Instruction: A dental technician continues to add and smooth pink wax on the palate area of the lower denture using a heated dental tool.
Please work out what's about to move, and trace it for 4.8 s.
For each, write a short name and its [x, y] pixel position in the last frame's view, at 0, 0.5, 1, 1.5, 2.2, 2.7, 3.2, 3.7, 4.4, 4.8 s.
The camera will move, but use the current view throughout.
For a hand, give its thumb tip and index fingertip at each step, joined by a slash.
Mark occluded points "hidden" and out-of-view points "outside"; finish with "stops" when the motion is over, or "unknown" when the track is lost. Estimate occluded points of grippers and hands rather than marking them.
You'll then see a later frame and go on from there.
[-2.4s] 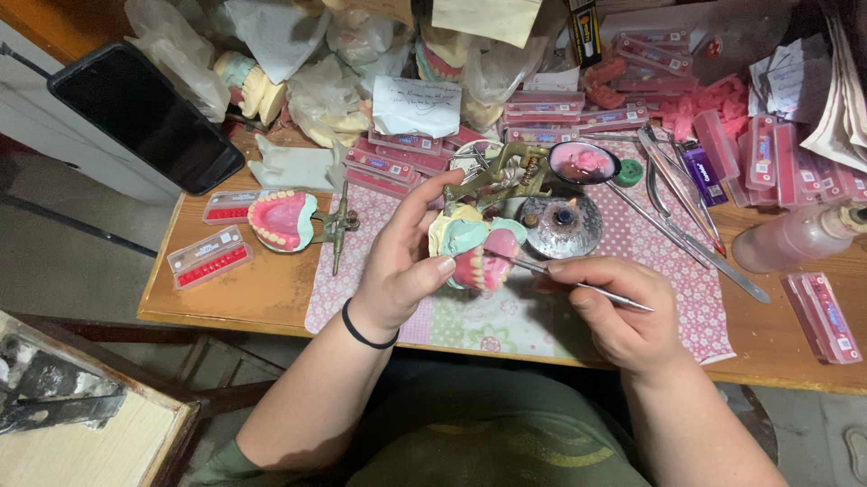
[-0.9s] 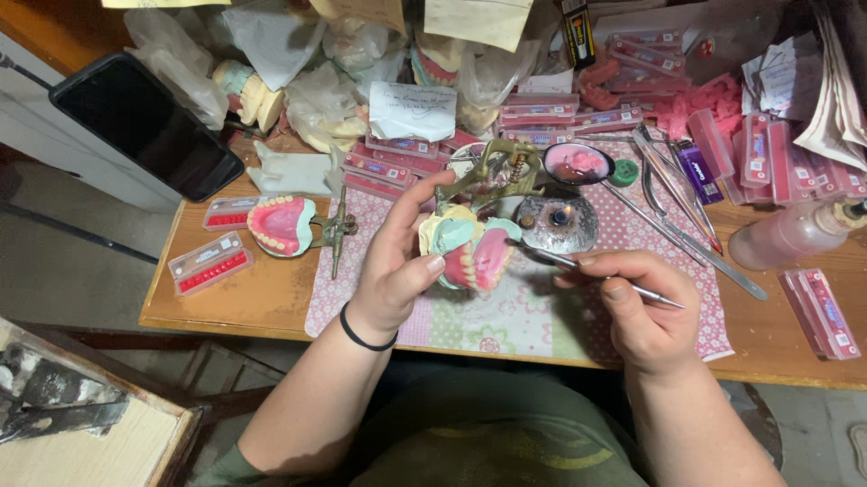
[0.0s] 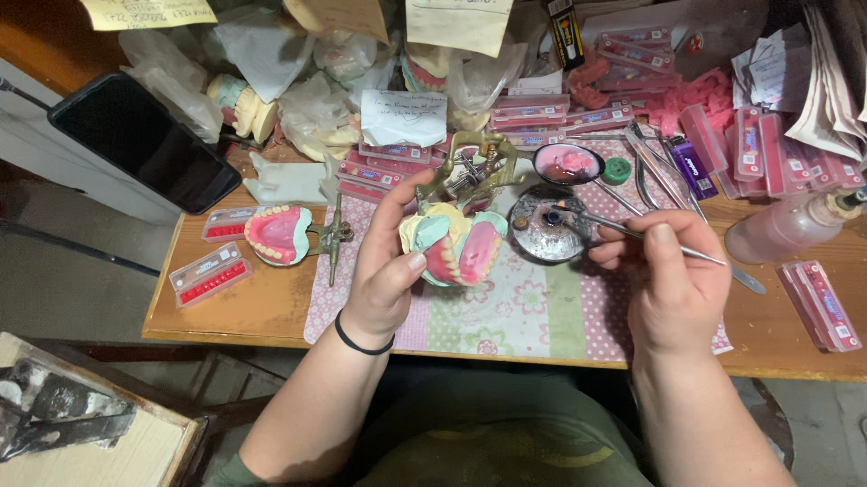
metal dental wax spatula: [639, 238] [638, 235] [666, 224] [650, 209] [569, 276] [550, 283] [628, 247] [645, 211] [555, 283] [554, 294]
right hand: [657, 223]/[636, 228] [655, 220]/[639, 228] [677, 209]/[659, 211] [667, 196]/[651, 198] [578, 288]/[561, 278] [562, 302]/[542, 281] [642, 245]/[616, 235] [662, 202]/[644, 204] [559, 301]/[542, 286] [563, 315]/[543, 293]

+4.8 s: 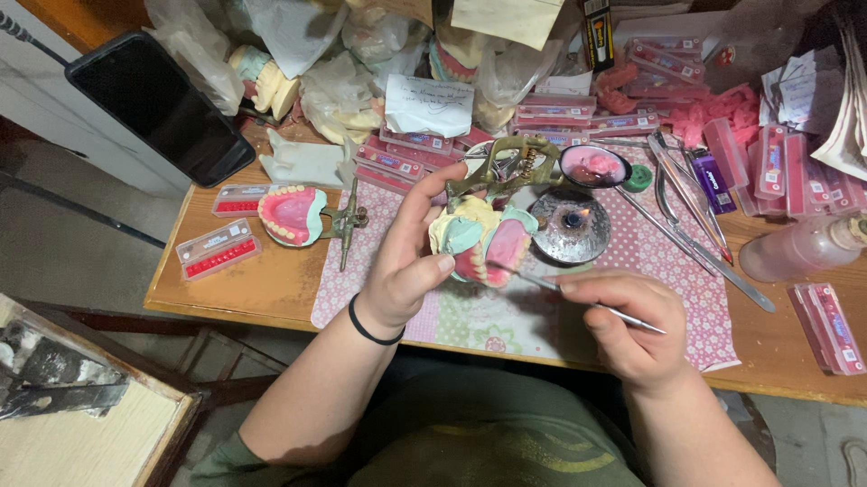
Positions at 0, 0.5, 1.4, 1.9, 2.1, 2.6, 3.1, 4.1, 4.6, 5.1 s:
lower denture cast on brass articulator: [484, 222] [481, 220] [480, 222] [480, 219] [480, 214] stops
metal dental wax spatula: [577, 295] [579, 303] [576, 311] [628, 293] [654, 259] [657, 251] [693, 245] [660, 251] [657, 254] [587, 306]
left hand: [451, 264]/[459, 166] [445, 267]/[452, 165] [446, 266]/[452, 171] [442, 260]/[451, 168] [436, 254]/[444, 168] [427, 244]/[437, 164] [427, 243]/[438, 164] [428, 238]/[437, 160] [429, 242]/[439, 159] [432, 243]/[442, 150]
right hand: [586, 316]/[564, 293] [592, 333]/[562, 300] [585, 338]/[562, 310] [644, 311]/[617, 285] [663, 245]/[647, 253] [671, 237]/[654, 240] [706, 230]/[692, 233] [665, 239]/[647, 237] [655, 243]/[646, 239] [586, 323]/[562, 302]

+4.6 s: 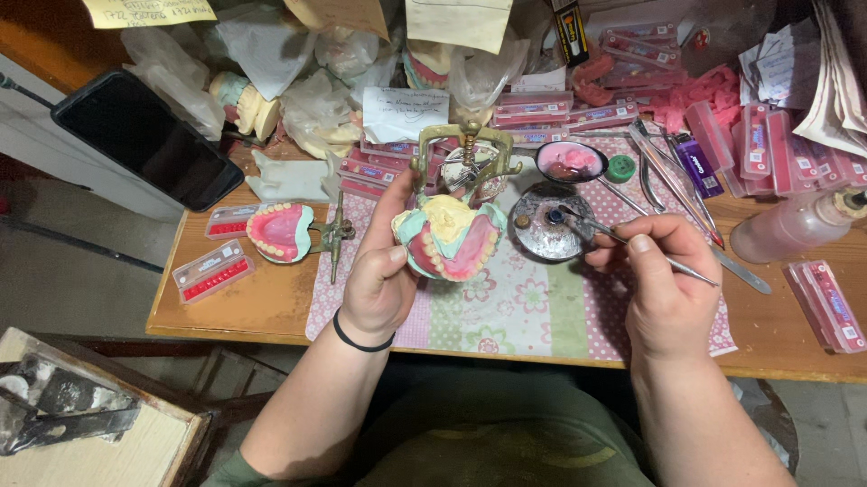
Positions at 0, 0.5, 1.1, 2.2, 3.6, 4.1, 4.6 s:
metal dental wax spatula: [637, 248] [565, 306] [568, 305] [579, 297] [582, 289] [637, 245] [642, 245]
left hand: [404, 254]/[412, 171] [408, 255]/[414, 161] [405, 253]/[413, 163] [406, 254]/[415, 164] [403, 255]/[411, 167] [390, 240]/[406, 189] [407, 264]/[414, 171]
right hand: [633, 236]/[625, 233] [565, 323]/[541, 303] [566, 323]/[542, 298] [577, 311]/[555, 291] [588, 317]/[565, 278] [642, 229]/[629, 235] [650, 226]/[635, 233]

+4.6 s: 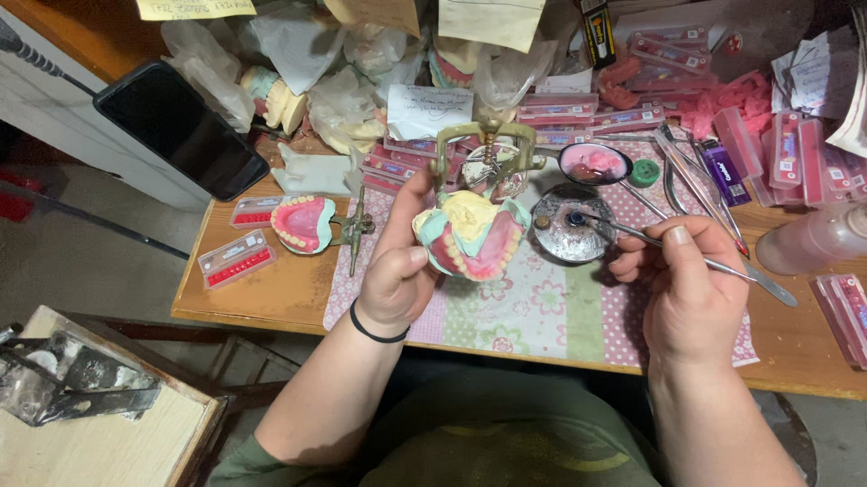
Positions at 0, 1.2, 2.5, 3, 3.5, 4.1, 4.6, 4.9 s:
metal dental wax spatula: [664, 248] [682, 215] [576, 284] [568, 306] [576, 307] [671, 216] [595, 282] [563, 292]
left hand: [426, 256]/[436, 165] [443, 273]/[442, 177] [455, 278]/[445, 186] [451, 276]/[440, 185] [447, 270]/[433, 181] [453, 274]/[427, 188] [454, 280]/[431, 208] [454, 282]/[432, 210]
right hand: [673, 228]/[657, 236] [688, 203]/[675, 199] [582, 300]/[567, 283] [573, 331]/[555, 302] [581, 325]/[562, 302] [680, 205]/[667, 205] [608, 304]/[588, 282] [567, 316]/[549, 290]

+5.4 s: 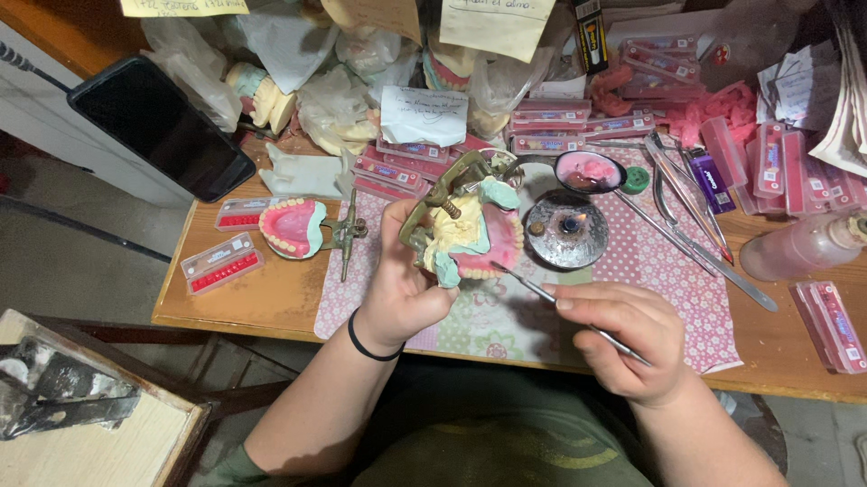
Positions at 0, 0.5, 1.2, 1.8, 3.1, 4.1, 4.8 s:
lower denture cast on brass articulator: [462, 225] [457, 223] [468, 223] [474, 234] [474, 241] [474, 240] [480, 248]
metal dental wax spatula: [572, 313] [576, 317] [676, 221] [611, 294] [576, 295] [580, 299] [678, 221]
left hand: [447, 289]/[425, 219] [449, 286]/[427, 221] [474, 286]/[418, 192] [479, 286]/[447, 187] [464, 294]/[455, 194] [465, 293]/[454, 195] [482, 288]/[447, 213]
right hand: [578, 339]/[558, 307] [586, 343]/[565, 317] [693, 211]/[672, 208] [632, 309]/[609, 295] [590, 320]/[569, 294] [601, 324]/[571, 297] [714, 217]/[687, 213]

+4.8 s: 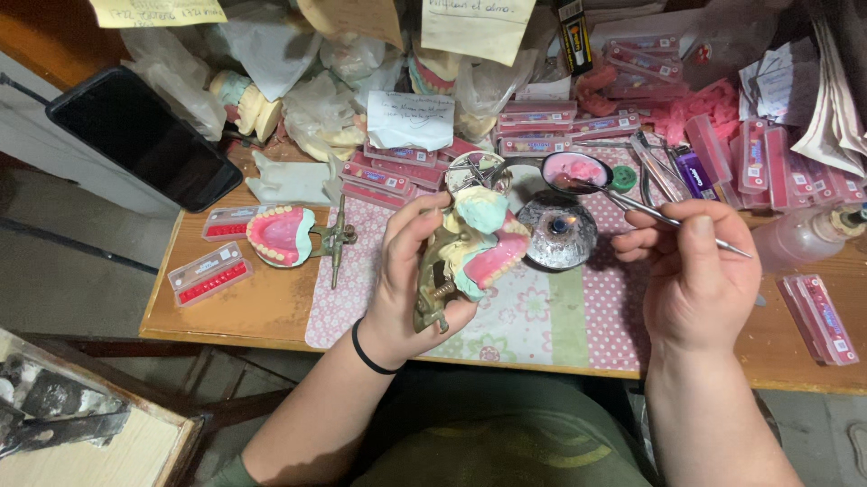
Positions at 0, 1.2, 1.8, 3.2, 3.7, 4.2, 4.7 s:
metal dental wax spatula: [664, 219] [577, 281] [579, 293] [647, 244] [649, 246] [648, 247] [578, 284]
left hand: [472, 292]/[434, 218] [483, 288]/[432, 230] [478, 296]/[429, 229] [483, 293]/[438, 218] [481, 296]/[439, 219] [482, 296]/[441, 219] [484, 289]/[452, 224]
right hand: [698, 215]/[673, 211] [597, 297]/[579, 281] [603, 314]/[581, 296] [666, 231]/[651, 236] [666, 235]/[652, 239] [667, 238]/[651, 240] [586, 303]/[566, 284]

